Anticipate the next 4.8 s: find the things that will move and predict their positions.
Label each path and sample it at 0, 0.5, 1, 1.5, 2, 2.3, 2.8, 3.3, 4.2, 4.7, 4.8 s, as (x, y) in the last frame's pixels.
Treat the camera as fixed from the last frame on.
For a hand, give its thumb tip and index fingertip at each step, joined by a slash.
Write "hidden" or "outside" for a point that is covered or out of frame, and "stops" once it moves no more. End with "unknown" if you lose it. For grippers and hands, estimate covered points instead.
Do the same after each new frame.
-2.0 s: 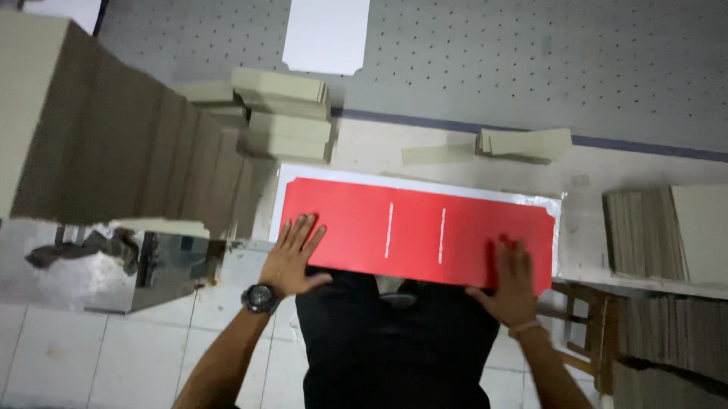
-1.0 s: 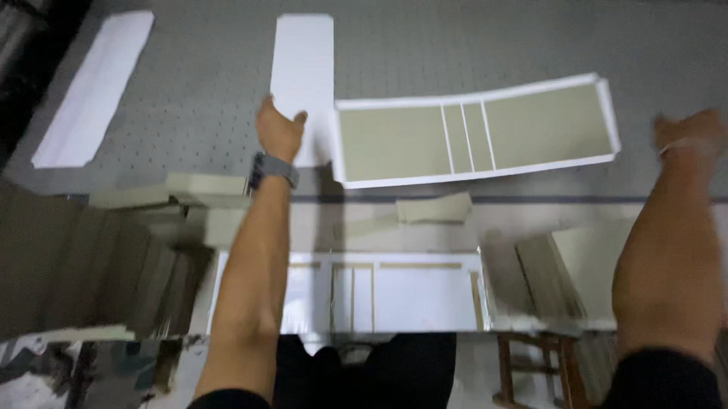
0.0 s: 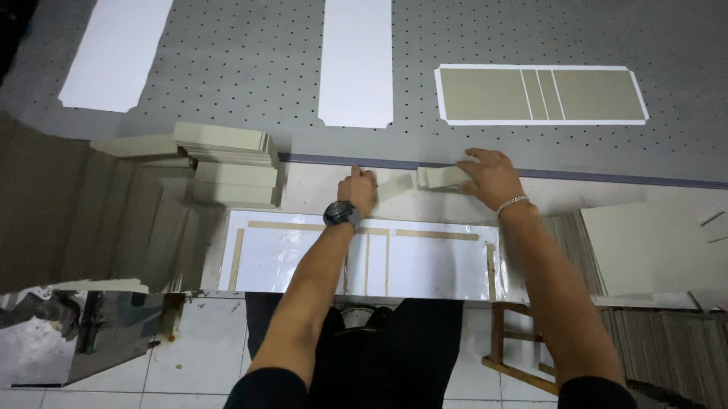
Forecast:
narrow grey cardboard strip: (392, 187) (338, 222) (353, 282) (354, 280) (358, 272) (358, 262) (357, 272) stops
narrow grey cardboard strip: (449, 176) (446, 219) (382, 283) (378, 285) (381, 273) stops
grey cardboard panel: (654, 247) (654, 247) (654, 247) (654, 247) (654, 247) (654, 247) (654, 247) (660, 269) outside (572, 379) (511, 348)
grey cardboard panel: hidden hidden hidden hidden hidden hidden hidden hidden (646, 270) (681, 297) (679, 282)
left hand: (373, 192)/(369, 184) (335, 241)/(330, 239) (348, 293)/(342, 285) (354, 326)/(353, 271) (355, 317)/(355, 263) (379, 314)/(367, 255) (561, 300)/(568, 266) (596, 277)/(602, 256) (603, 312)/(598, 302) (658, 253)/(658, 257) (632, 218)/(643, 228)
right hand: (459, 182)/(458, 164) (450, 222)/(454, 215) (392, 284)/(395, 289) (373, 287)/(381, 260) (373, 275)/(383, 250) (391, 267)/(401, 240) (606, 309)/(647, 285) (654, 315)/(649, 307) outside outside (543, 404)/(540, 403)

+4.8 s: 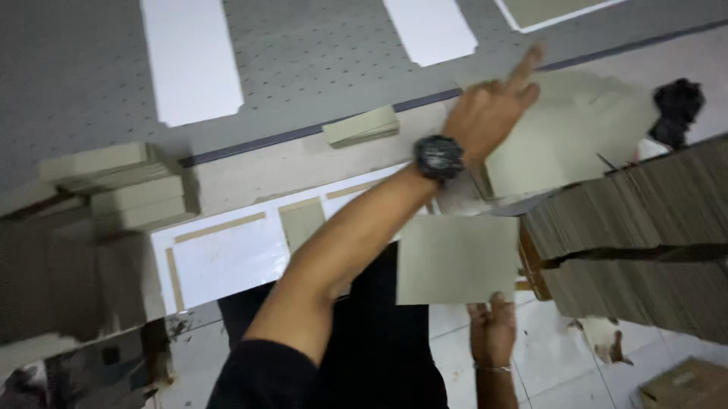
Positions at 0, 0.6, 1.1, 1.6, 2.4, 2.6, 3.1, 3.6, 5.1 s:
grey cardboard panel: (457, 259) (383, 226) (382, 217) (370, 217) (370, 217) (370, 217) (379, 217) (385, 224) (385, 224)
grey cardboard panel: (546, 136) (239, 217) (233, 273) (238, 266) (237, 263) (235, 262) (235, 262) (238, 270) (238, 270)
red cover sheet with white back: (191, 59) (191, 59) (191, 59) (191, 59) (191, 59) (191, 59) (191, 59) (191, 59) outside
left hand: (506, 96)/(516, 102) (201, 268)/(226, 251) (204, 322)/(224, 303) (212, 311)/(228, 290) (217, 301)/(228, 277) (242, 285)/(231, 258) (266, 227)/(263, 216) (260, 218)/(257, 204) (249, 217)/(238, 196)
right hand: (497, 296)/(496, 297) (420, 242)/(419, 249) (421, 235)/(419, 240) (411, 235)/(424, 245) (267, 265)/(264, 234) (319, 228)/(316, 202) (345, 223)/(344, 207) (332, 103)/(347, 69) (296, 57)/(268, 45)

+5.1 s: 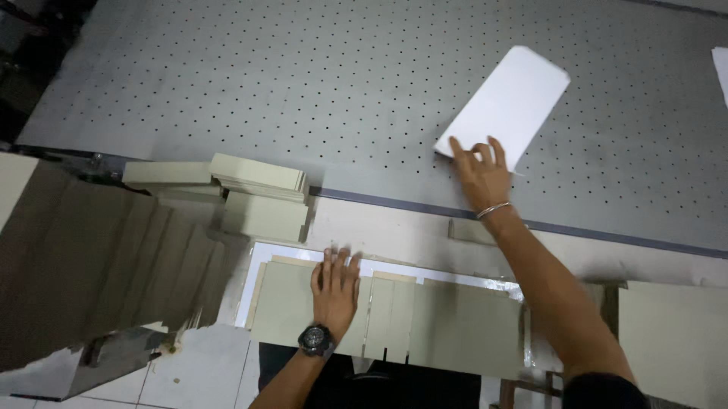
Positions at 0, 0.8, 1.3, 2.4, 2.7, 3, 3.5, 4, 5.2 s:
red cover sheet with white back: (504, 108) outside (465, 388) (351, 352) (388, 342) (406, 341) (415, 343) (400, 364) (565, 228)
left hand: (356, 276)/(357, 253) (363, 228)/(387, 200) (288, 261)/(279, 235) (274, 271)/(257, 266) (270, 273)/(253, 268) (272, 272)/(252, 266) (272, 270)/(253, 266) (276, 270)/(242, 261) (332, 293)/(316, 262)
right hand: (470, 155)/(455, 139) outside/(705, 400) (675, 347)/(672, 345) (534, 347)/(539, 327) (517, 340)/(521, 321) (514, 331)/(518, 312) (510, 325)/(517, 307) (488, 309)/(526, 295) (388, 316)/(412, 287)

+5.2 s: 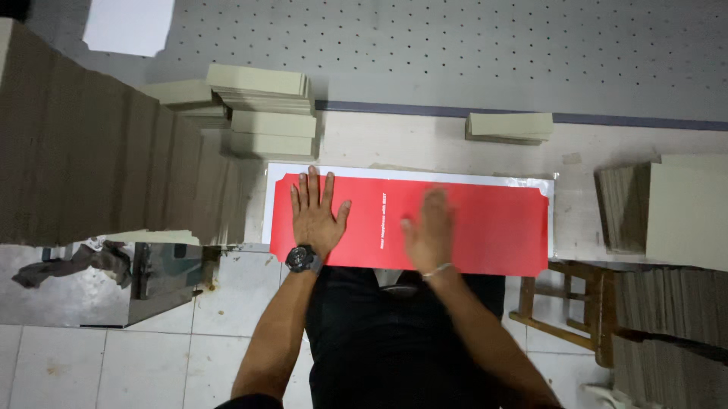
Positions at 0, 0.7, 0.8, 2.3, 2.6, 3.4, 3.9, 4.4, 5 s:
narrow grey cardboard strip: (511, 124) (511, 124) (511, 124) (507, 120) (602, 127) (457, 232) (421, 231) (424, 232) (426, 223)
narrow grey cardboard strip: hidden hidden hidden hidden (525, 123) (424, 196) (401, 240) (407, 239) (405, 221)
left hand: (350, 204)/(331, 175) (347, 266)/(330, 215) (339, 271)/(328, 221) (442, 111)/(442, 92) (499, 142)/(497, 106) (409, 213)/(411, 218) (391, 253)/(390, 271) (410, 284)/(406, 235) (399, 265)/(404, 218)
right hand: (407, 219)/(430, 190) (435, 259)/(468, 215) (454, 273)/(491, 219) (510, 134)/(515, 108) (572, 151)/(569, 162) (458, 230)/(463, 236) (421, 235)/(435, 243) (426, 237)/(424, 213) (425, 227)/(424, 203)

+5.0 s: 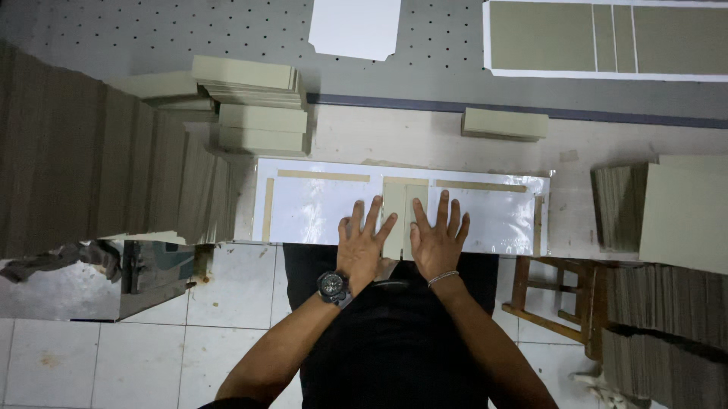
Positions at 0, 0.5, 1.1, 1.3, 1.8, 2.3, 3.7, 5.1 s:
narrow grey cardboard strip: (416, 220) (425, 208) (415, 221) stops
grey cardboard panel: (687, 216) (687, 216) outside (726, 338) (544, 292) (483, 228) stops
grey cardboard panel: hidden hidden outside (720, 206) (684, 200) (353, 209) (316, 210) (322, 218)
red cover sheet with white back: (355, 28) (355, 28) (355, 28) (355, 28) (355, 28) (355, 28) (355, 28) outside
left hand: (389, 263)/(394, 216) (457, 254)/(469, 209) (689, 260)/(709, 202) (674, 258)/(688, 213) (601, 207)/(648, 205) (311, 236)/(339, 225) (328, 241)/(342, 217) (353, 216)/(365, 203)
right hand: (415, 224)/(414, 200) (600, 264)/(632, 252) outside (709, 364)/(712, 364) (562, 348)/(570, 315) (491, 259)/(470, 240) (368, 230)/(373, 199) (572, 42)/(602, 10)

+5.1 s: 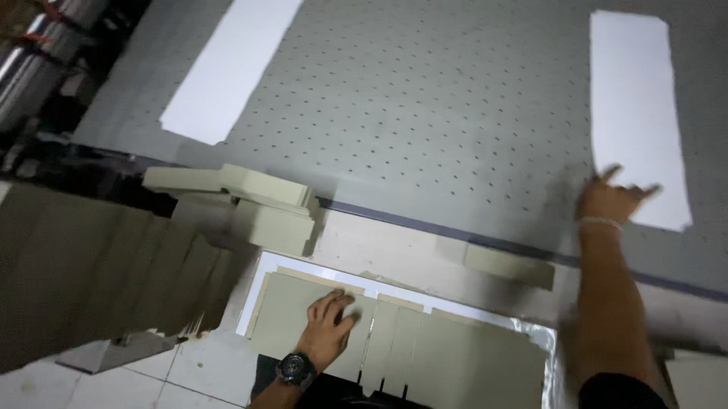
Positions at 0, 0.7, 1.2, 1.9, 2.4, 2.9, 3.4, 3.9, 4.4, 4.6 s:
red cover sheet with white back: (637, 116) (615, 119) (458, 224) (503, 386) (432, 391) (389, 396) (371, 379) (372, 371) (389, 365) (392, 363)
left hand: (343, 327)/(357, 318) (345, 326)/(359, 314) (508, 276)/(541, 246) (373, 270)/(390, 250) (274, 283)/(267, 262) (281, 298)/(263, 288) (280, 286)/(265, 279) (280, 284)/(268, 280) (277, 284)/(264, 277) (282, 290)/(266, 281)
right hand: (592, 191)/(623, 168) (556, 152)/(546, 125) (510, 316)/(511, 298) outside outside (585, 407)/(598, 395) (555, 401)/(562, 384) (551, 393)/(556, 377) (530, 373)/(539, 358) (531, 364)/(539, 349)

